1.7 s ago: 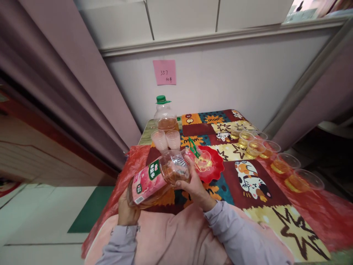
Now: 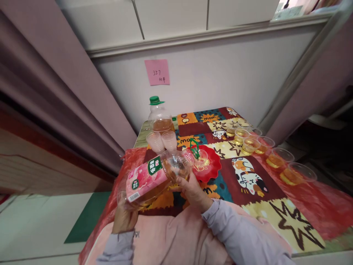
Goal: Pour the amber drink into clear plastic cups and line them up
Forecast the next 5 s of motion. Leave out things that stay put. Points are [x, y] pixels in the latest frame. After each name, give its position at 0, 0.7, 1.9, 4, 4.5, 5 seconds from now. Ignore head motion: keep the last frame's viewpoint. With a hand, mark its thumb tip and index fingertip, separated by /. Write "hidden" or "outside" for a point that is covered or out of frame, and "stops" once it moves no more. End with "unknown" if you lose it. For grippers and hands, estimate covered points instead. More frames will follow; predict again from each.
right hand: [174, 178]/[179, 161] [174, 177]/[176, 163] [177, 175]/[176, 162] stops

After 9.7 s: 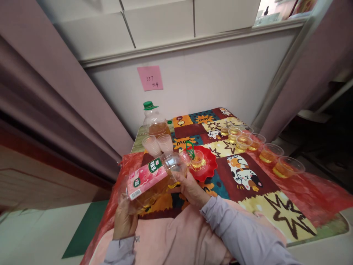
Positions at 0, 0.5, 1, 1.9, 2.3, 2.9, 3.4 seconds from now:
large plastic bottle with pink label: [153, 181] [154, 182] [149, 187] [140, 183] stops
clear plastic cup: [198, 160] [198, 160] [198, 160] [195, 160] [195, 160] [245, 143] [255, 153]
right hand: [174, 174]/[174, 162] [170, 181]/[178, 158] [156, 197]/[173, 159] [192, 160]/[195, 149] [193, 160]/[195, 150] [241, 147]/[244, 133] [250, 153]/[254, 140]

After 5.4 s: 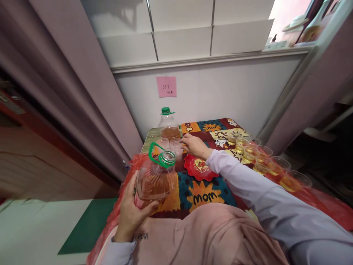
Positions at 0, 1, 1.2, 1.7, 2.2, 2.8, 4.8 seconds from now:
large plastic bottle with pink label: [156, 180] [156, 180] [157, 180] [160, 177] [160, 177] [163, 176] [165, 176]
clear plastic cup: [176, 146] [176, 138] [189, 132] [203, 161] stops
left hand: [156, 196]/[137, 172] [157, 197]/[138, 172] [158, 197]/[138, 172] [161, 194]/[142, 169] [161, 194]/[142, 169] [163, 192]/[145, 168] unknown
right hand: [182, 147]/[180, 144] [177, 140]/[178, 142] [193, 137]/[191, 139] [206, 162]/[205, 164] [208, 164]/[202, 161] [181, 188]/[179, 164] [181, 178]/[183, 157]

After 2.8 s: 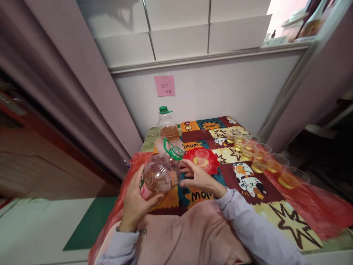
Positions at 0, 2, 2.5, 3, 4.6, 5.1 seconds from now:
right hand: [177, 185]/[177, 162] [178, 175]/[181, 155] [179, 172]/[181, 157] [180, 169]/[183, 156] [184, 166]/[185, 156] [184, 166]/[186, 155]

